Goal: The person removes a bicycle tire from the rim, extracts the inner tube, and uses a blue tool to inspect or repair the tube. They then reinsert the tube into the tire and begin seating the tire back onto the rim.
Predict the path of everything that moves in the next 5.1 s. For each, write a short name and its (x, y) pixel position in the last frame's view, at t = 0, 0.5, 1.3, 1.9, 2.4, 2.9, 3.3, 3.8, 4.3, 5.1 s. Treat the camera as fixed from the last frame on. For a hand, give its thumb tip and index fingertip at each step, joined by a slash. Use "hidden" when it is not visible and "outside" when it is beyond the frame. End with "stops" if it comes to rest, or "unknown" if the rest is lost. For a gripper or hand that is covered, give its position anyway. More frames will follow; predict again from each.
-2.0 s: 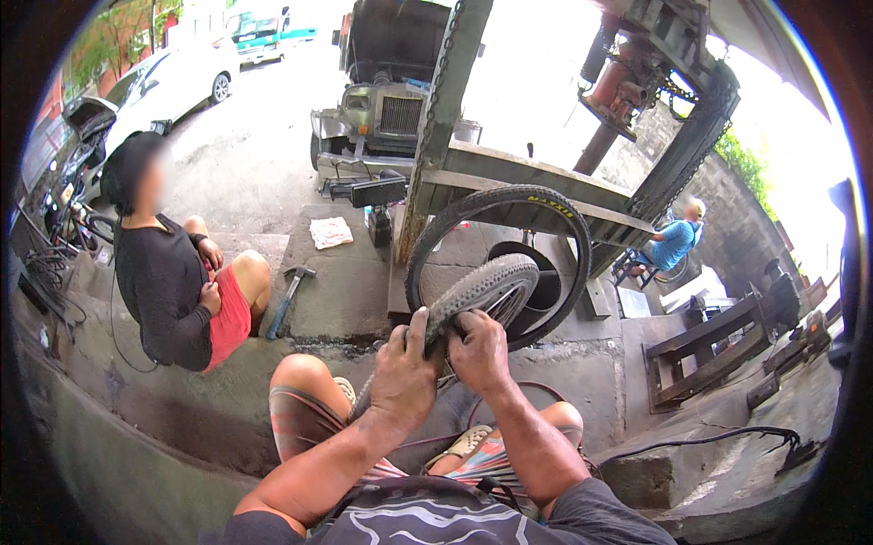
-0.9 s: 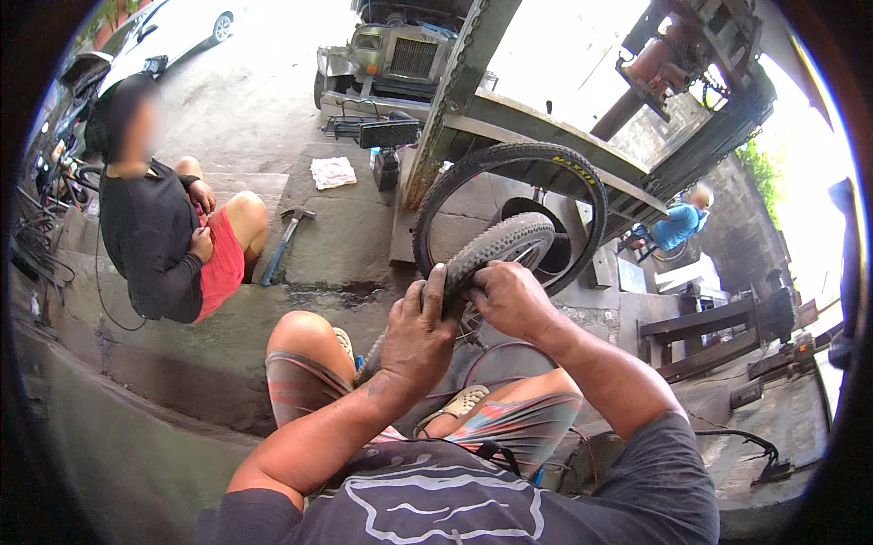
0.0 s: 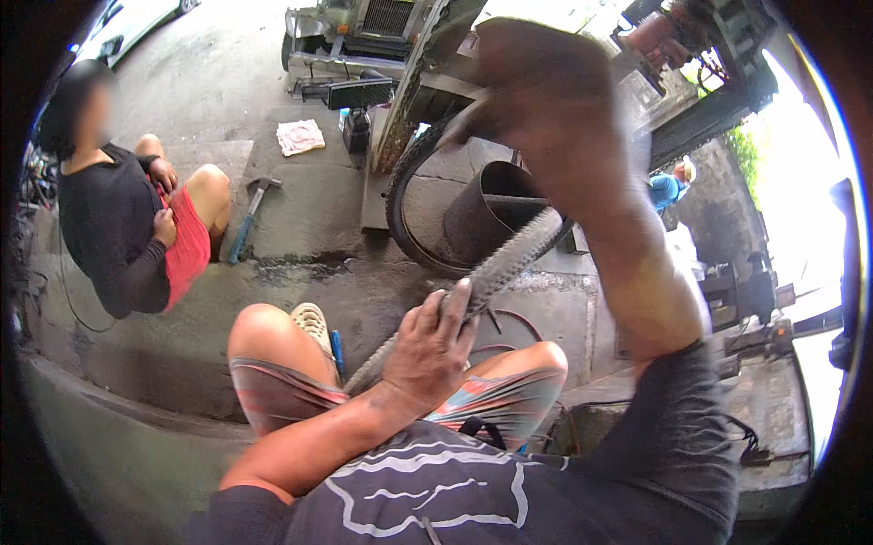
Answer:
worn gray bicycle tire: (480, 283) (486, 254) (508, 274) (498, 277) (518, 274) (502, 272) (514, 270) (513, 259) (497, 268) (472, 257)
spoked bicycle wheel rim: (480, 297) (500, 283) (498, 323) (493, 328) (494, 329) (484, 316) (489, 329) (485, 323) stops
black rubber inner tube: hidden (475, 284) (481, 331) (495, 351) (500, 309) (490, 318) (487, 304) (513, 325) (485, 327) (503, 370)
left hand: (451, 331)/(460, 307) (443, 307)/(452, 284) (478, 284)/(470, 247) (472, 281)/(468, 240) (482, 317)/(499, 232) (458, 291)/(465, 231) (511, 283)/(505, 228) (500, 251)/(489, 210) (498, 278)/(489, 235) (479, 259)/(473, 221)
right hand: (446, 142)/(449, 134) (470, 287)/(473, 282) (497, 358)/(485, 360) (510, 390)/(508, 386) (505, 287)/(495, 300) (493, 319)/(480, 330) (510, 269)/(490, 280) (522, 323)/(503, 327) (483, 336)/(455, 320) (539, 364)/(514, 365)

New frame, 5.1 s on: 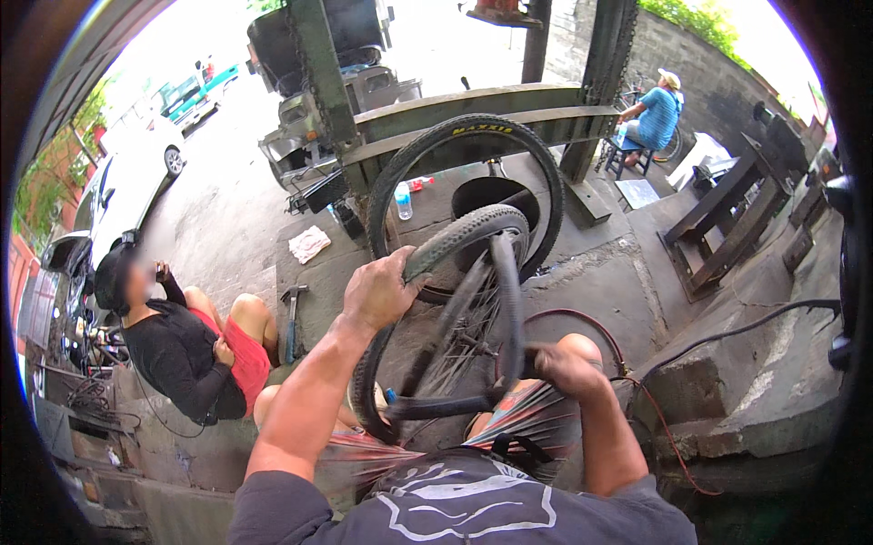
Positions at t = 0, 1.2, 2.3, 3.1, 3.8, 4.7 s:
worn gray bicycle tire: (423, 279) (443, 238) (329, 281) (269, 311) (267, 308) (269, 318)
spoked bicycle wheel rim: (457, 334) (493, 381) (524, 314) (534, 306) (539, 318) (578, 309)
black rubber inner tube: (502, 368) (476, 398) (517, 279) (501, 283) (492, 309) (406, 349)
left hand: (427, 278)/(410, 249) (389, 218)/(371, 209) (239, 248)/(222, 239) (167, 299)/(156, 299) (167, 311)/(148, 304) (198, 345)/(184, 340)
right hand: (533, 348)/(517, 359) (450, 408)/(442, 390) (563, 247)/(552, 248) (584, 248)/(576, 247) (591, 260)/(575, 252) (627, 217)/(629, 224)

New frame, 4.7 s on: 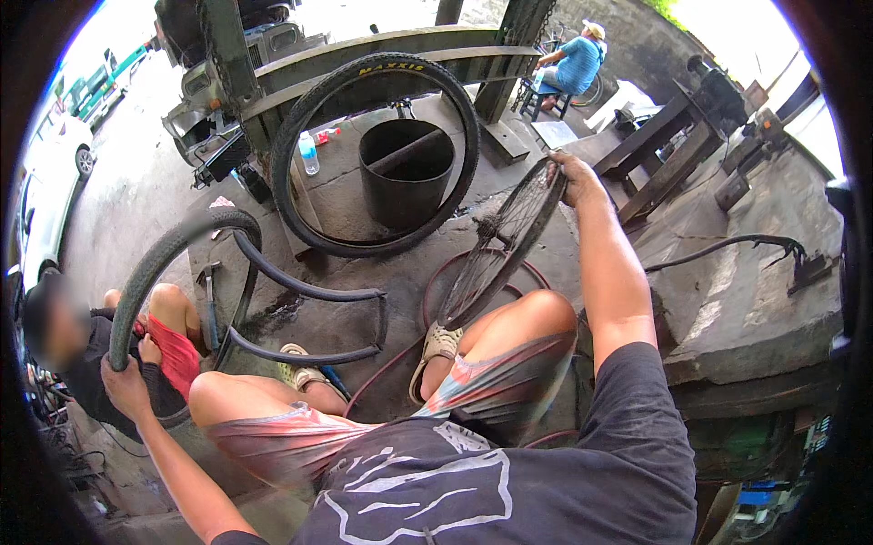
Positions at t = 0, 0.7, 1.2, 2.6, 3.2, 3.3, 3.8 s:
worn gray bicycle tire: (184, 307) (180, 316) (172, 301) (133, 242) (111, 245) (127, 234) (132, 210)
spoked bicycle wheel rim: (502, 245) (541, 271) (546, 275) stops
black rubber inner tube: (327, 311) (310, 315) (286, 304) (340, 289) (286, 344) (300, 337) (295, 319)
left hand: (123, 357)/(108, 356) (109, 359)/(92, 351) (119, 331)/(104, 341) (99, 151)/(86, 152) (93, 195)/(75, 168) (102, 189)/(75, 164) (199, 275)/(199, 265)
right hand: (548, 149)/(550, 156) (608, 233)/(611, 231) (605, 226)/(611, 219) (419, 277)/(430, 276) (297, 262)/(294, 212) (255, 223)/(261, 190) (231, 196)/(239, 176)

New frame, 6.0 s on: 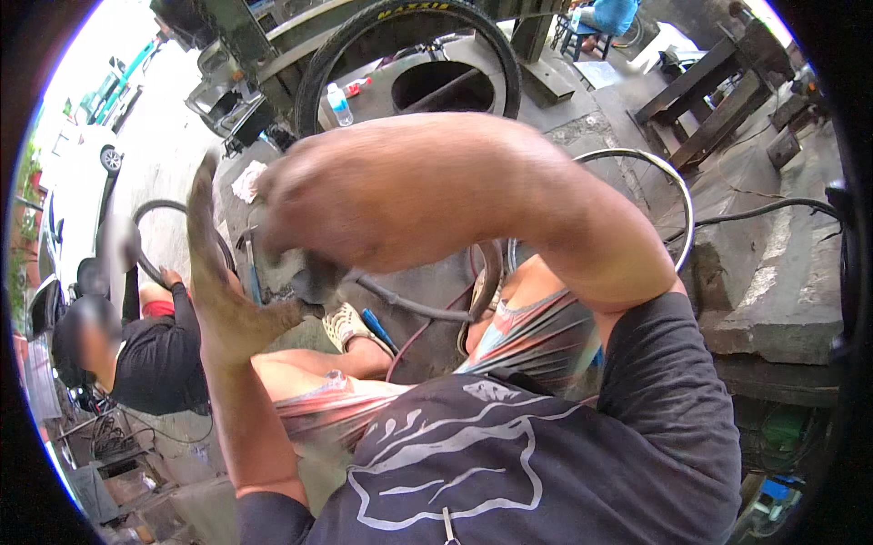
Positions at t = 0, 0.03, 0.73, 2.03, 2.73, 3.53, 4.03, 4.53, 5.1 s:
black rubber inner tube: (396, 293) (395, 295) (271, 243) (238, 238) (118, 263) (204, 275) (183, 290) (181, 287) (185, 272)
blue-handled screwdriver: (599, 357) (599, 357) hidden (440, 203) (431, 119) (426, 125) (439, 118) (444, 124) (437, 136)
left hand: (317, 284)/(243, 202) (323, 283)/(242, 184) (169, 211)/(172, 200) (203, 197)/(166, 196) unknown
right hand: (352, 219)/(307, 220) (322, 235)/(272, 236) (396, 263)/(405, 263) (430, 226)/(426, 208) (423, 108)/(413, 107) (402, 131)/(407, 117) (402, 132)/(408, 124) (405, 147)/(409, 134) (389, 154)/(388, 149)

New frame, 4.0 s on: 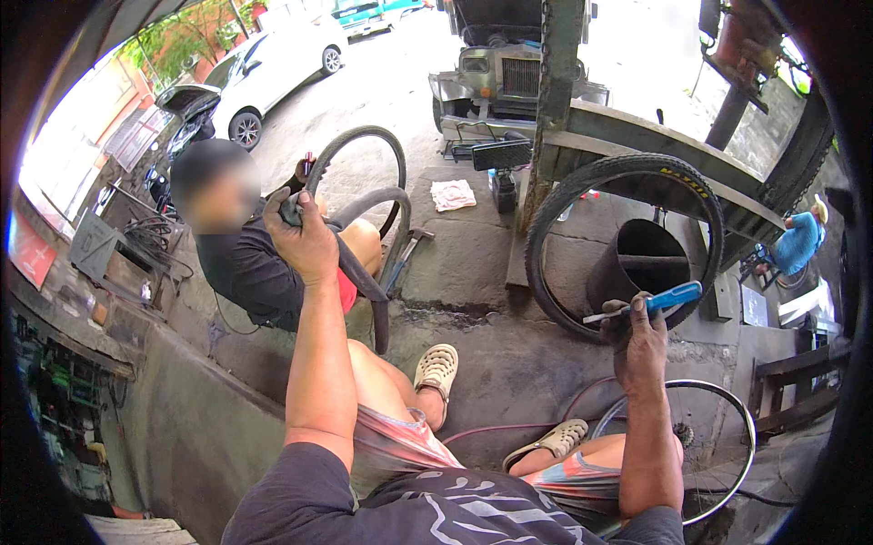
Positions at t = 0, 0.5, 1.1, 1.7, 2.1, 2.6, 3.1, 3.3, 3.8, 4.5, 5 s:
black rubber inner tube: (357, 252) (358, 247) (372, 240) (396, 243) (387, 247) (396, 249) (399, 249) (391, 262) (402, 269) (413, 287) (412, 285)
blue-handled screwdriver: (652, 302) (651, 309) (644, 318) (637, 319) (641, 317) (635, 316) (631, 319) (629, 320) (630, 325) (628, 358) (624, 364)
left hand: (303, 191)/(288, 193) (320, 194)/(302, 190) (315, 196)/(299, 190) (348, 205)/(330, 198) (355, 205)/(336, 197) (350, 207)/(332, 199) (335, 204)/(321, 195) (332, 209)/(316, 196) (490, 264)/(478, 251) (534, 304)/(526, 289) (534, 309)/(527, 293)
right hand: (631, 300)/(635, 293) (623, 312)/(631, 302) (613, 311)/(612, 304) (604, 315)/(605, 306) (609, 311)/(608, 304) (605, 309)/(602, 303) (600, 308)/(596, 302) (601, 309)/(595, 303) (582, 316)/(591, 298) (544, 320)/(552, 309) (548, 319)/(559, 311)

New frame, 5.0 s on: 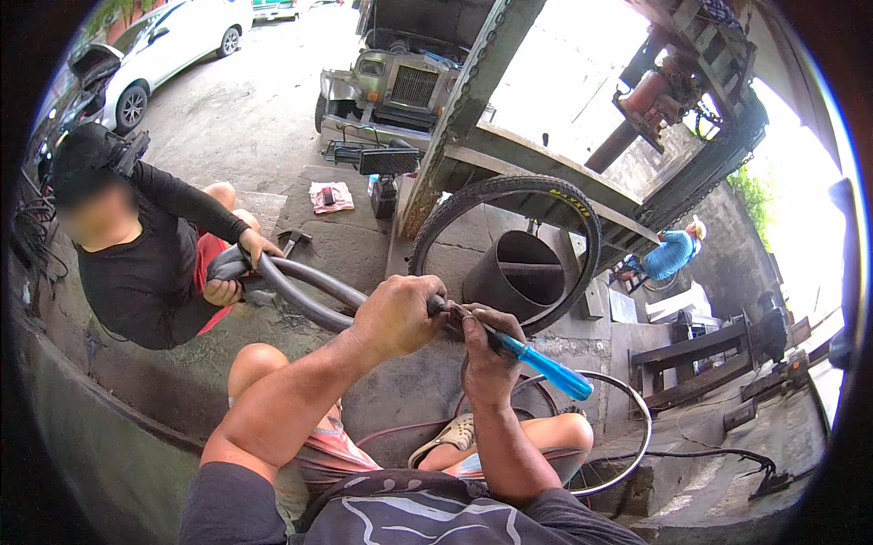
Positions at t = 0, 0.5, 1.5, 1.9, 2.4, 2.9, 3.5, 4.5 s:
black rubber inner tube: (321, 290) (308, 301) (307, 303) (314, 302) (306, 303) (309, 293) (300, 298) (299, 291)

